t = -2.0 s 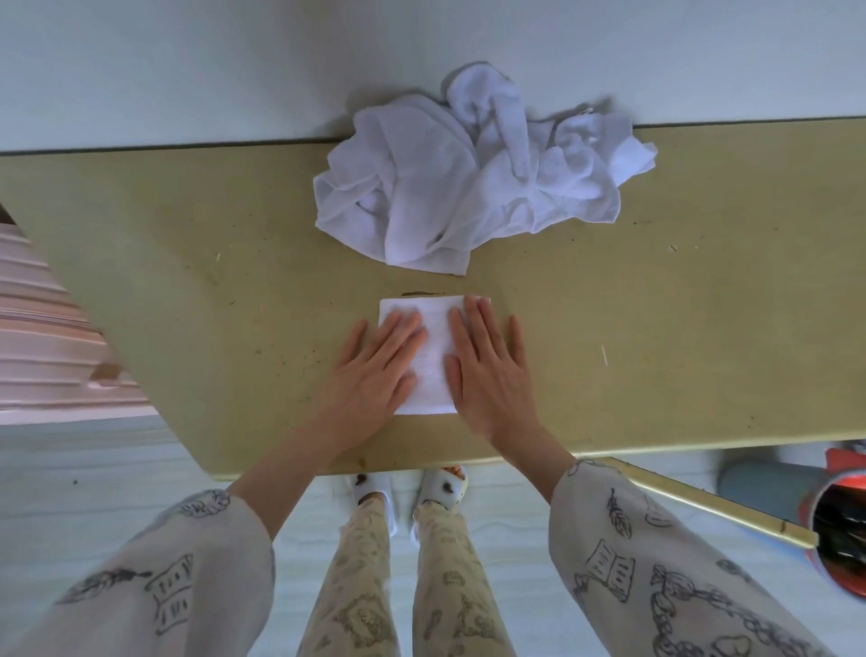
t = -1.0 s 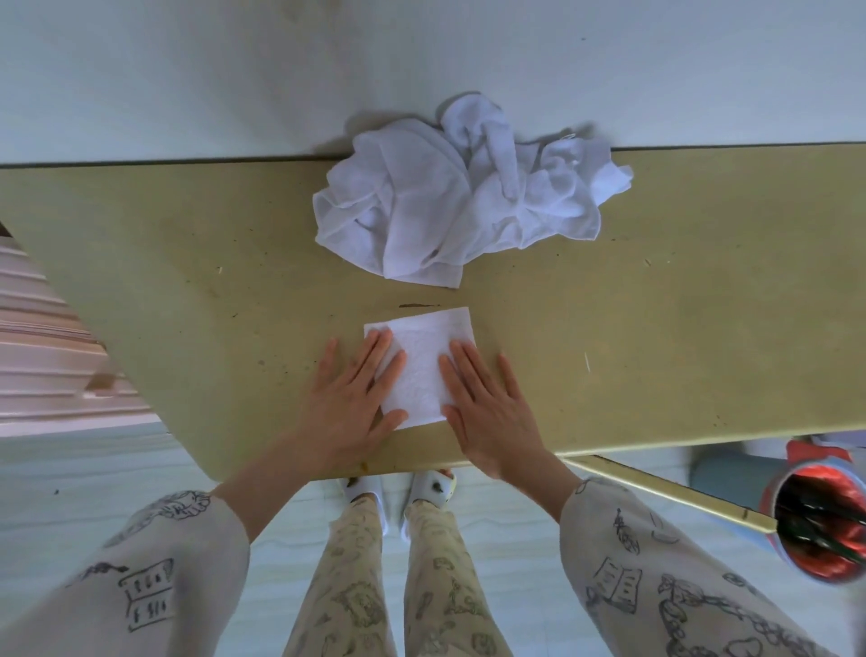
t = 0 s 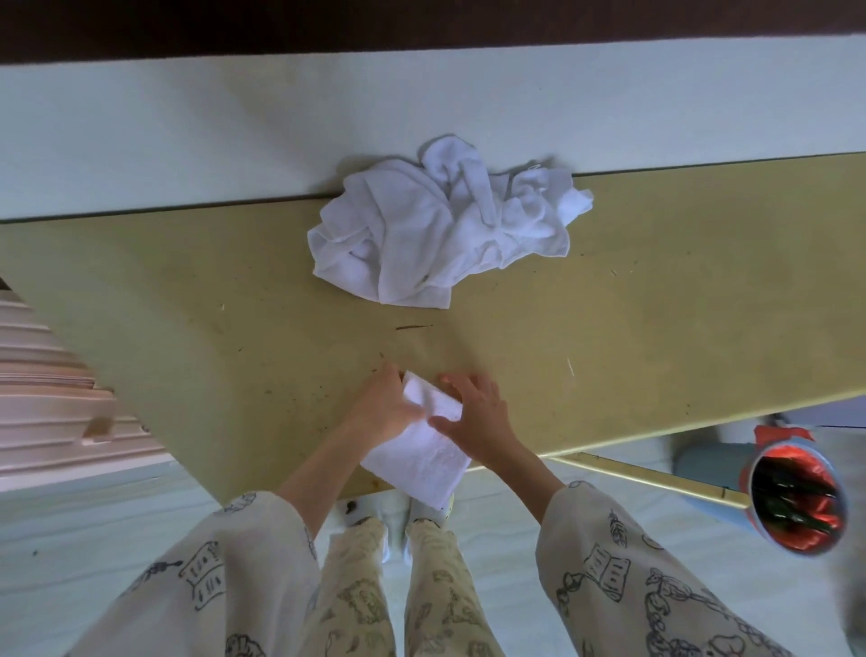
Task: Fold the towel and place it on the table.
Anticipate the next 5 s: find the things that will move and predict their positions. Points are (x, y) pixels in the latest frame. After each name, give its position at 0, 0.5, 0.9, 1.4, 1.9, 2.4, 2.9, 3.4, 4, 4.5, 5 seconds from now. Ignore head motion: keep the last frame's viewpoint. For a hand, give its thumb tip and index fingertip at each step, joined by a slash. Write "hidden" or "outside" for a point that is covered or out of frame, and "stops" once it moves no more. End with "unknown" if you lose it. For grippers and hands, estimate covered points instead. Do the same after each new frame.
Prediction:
small white towel: (421, 444) (255, 432) hidden hidden hidden hidden hidden hidden hidden hidden hidden
left hand: (427, 404)/(409, 385) (246, 390)/(222, 408) outside unknown
right hand: (430, 414)/(440, 374) (308, 394)/(313, 389) outside unknown

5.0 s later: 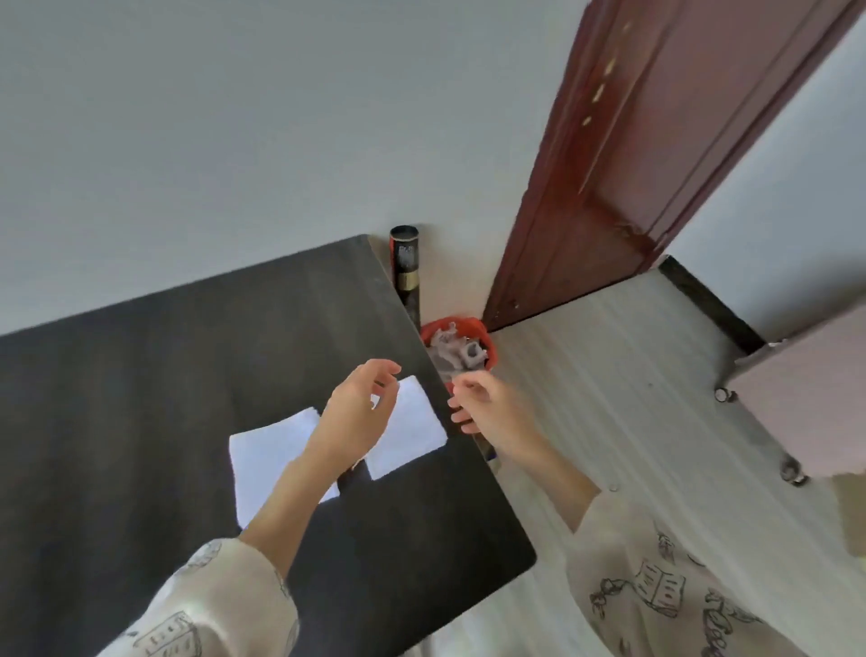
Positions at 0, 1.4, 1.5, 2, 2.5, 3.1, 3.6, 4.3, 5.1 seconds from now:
left hand: (391, 378)/(399, 366) outside outside outside outside outside outside outside outside
right hand: (454, 385)/(450, 383) outside outside outside outside outside outside outside outside

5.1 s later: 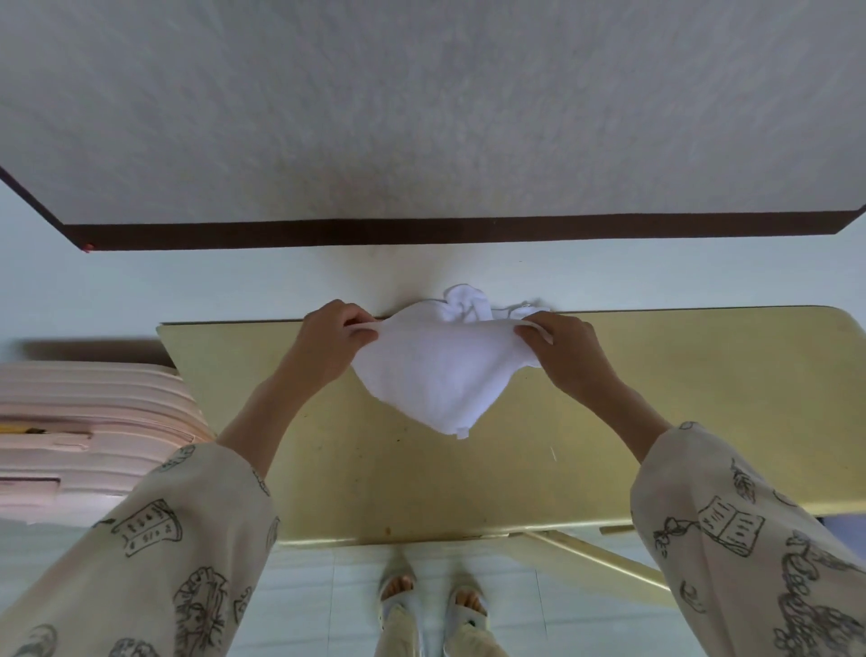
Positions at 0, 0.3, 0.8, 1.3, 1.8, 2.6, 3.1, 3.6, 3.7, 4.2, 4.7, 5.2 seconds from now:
small white towel: (444, 368) (445, 381) (447, 463) stops
left hand: (373, 327)/(372, 324) (374, 373)/(371, 376) (381, 458)/(374, 464) (382, 426)/(376, 432) (381, 425)/(376, 430) (423, 422)/(421, 420) (429, 416)/(425, 418) (419, 450)/(427, 431) (419, 455)/(420, 432) (395, 447)/(386, 426) (388, 450)/(366, 456) (391, 449)/(382, 446)
right hand: (525, 321)/(516, 328) (528, 374)/(533, 395) (511, 450)/(526, 474) (499, 419)/(502, 430) (501, 415)/(505, 419) (472, 417)/(469, 416) (467, 412)/(466, 416) (456, 434)/(456, 418) (452, 453)/(457, 427) (459, 456)/(468, 423) (443, 461)/(448, 429) (443, 463)/(448, 429)

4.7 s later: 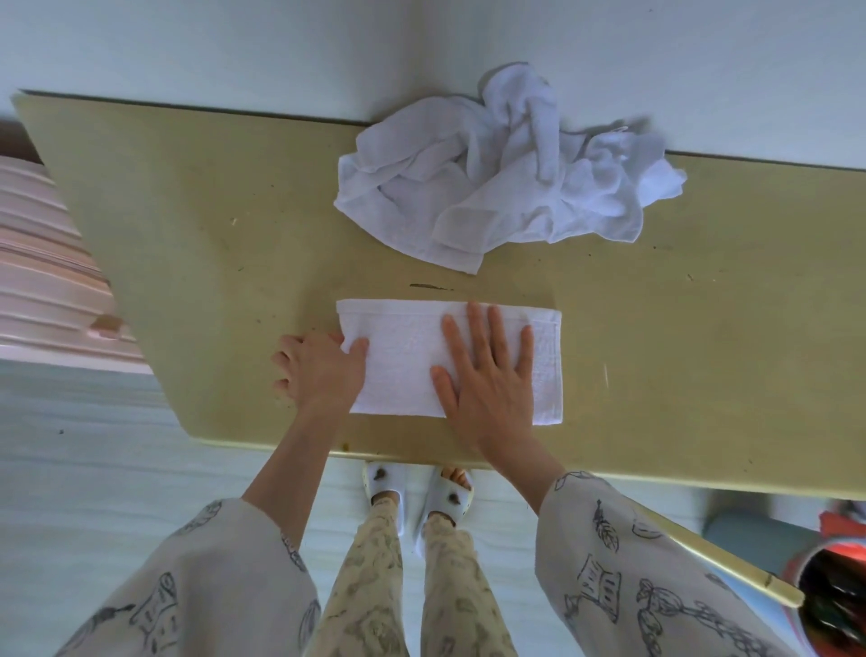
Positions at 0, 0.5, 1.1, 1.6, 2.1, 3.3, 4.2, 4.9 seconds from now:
small white towel: (441, 360) (441, 361) (511, 361) (504, 360) (509, 363) (502, 362) (508, 387) (487, 406)
left hand: (359, 335)/(330, 339) (362, 337)/(351, 330) (526, 344)/(520, 322) (538, 359)/(538, 336) (478, 369)/(495, 342) (484, 399)/(480, 315) (513, 334)/(483, 313) (525, 362)/(525, 376)
right hand: (439, 363)/(454, 317) (438, 365)/(454, 317) (574, 390)/(553, 379) (560, 377)/(547, 377) (556, 365)/(552, 364) (520, 369)/(545, 329) (553, 365)/(553, 352) (509, 390)/(511, 354)

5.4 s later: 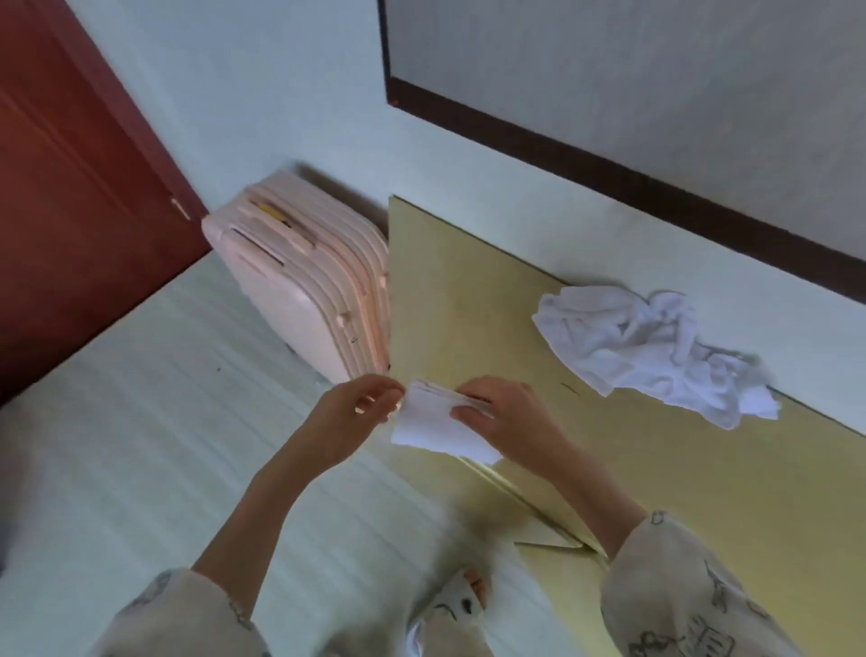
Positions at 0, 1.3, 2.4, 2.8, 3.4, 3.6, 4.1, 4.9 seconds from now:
small white towel: (444, 423) hidden hidden outside outside outside outside hidden

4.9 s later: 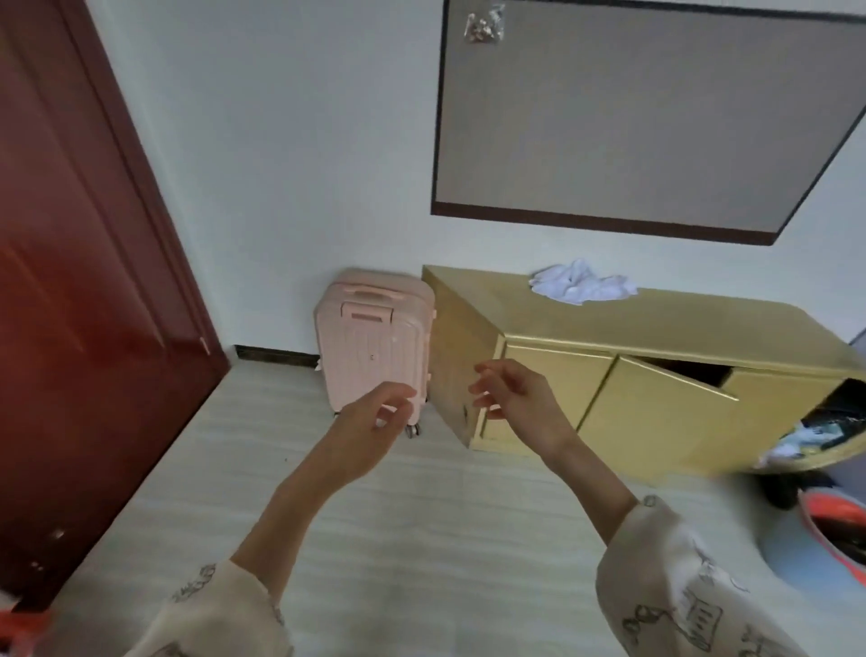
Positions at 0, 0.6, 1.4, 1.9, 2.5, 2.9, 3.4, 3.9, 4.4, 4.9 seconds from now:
small white towel: hidden hidden (605, 257) (593, 275) (614, 232) (625, 221) (633, 243) (627, 293) (617, 310) (616, 310)
left hand: (410, 405)/(420, 395) (554, 281)/(555, 282) (592, 284)/(589, 283) (575, 293)/(568, 292) (608, 218)/(610, 217) (599, 200)/(595, 200) (598, 245)/(600, 245) (588, 306)/(590, 305) (577, 310)/(572, 313) (575, 309)/(570, 315)
right hand: (483, 373)/(472, 372) (599, 280)/(590, 280) (632, 274)/(627, 276) (620, 285)/(614, 287) (622, 242)/(616, 245) (650, 215)/(647, 219) (661, 251)/(660, 256) (651, 307)/(657, 309) (639, 315)/(639, 320) (641, 315)/(642, 321)

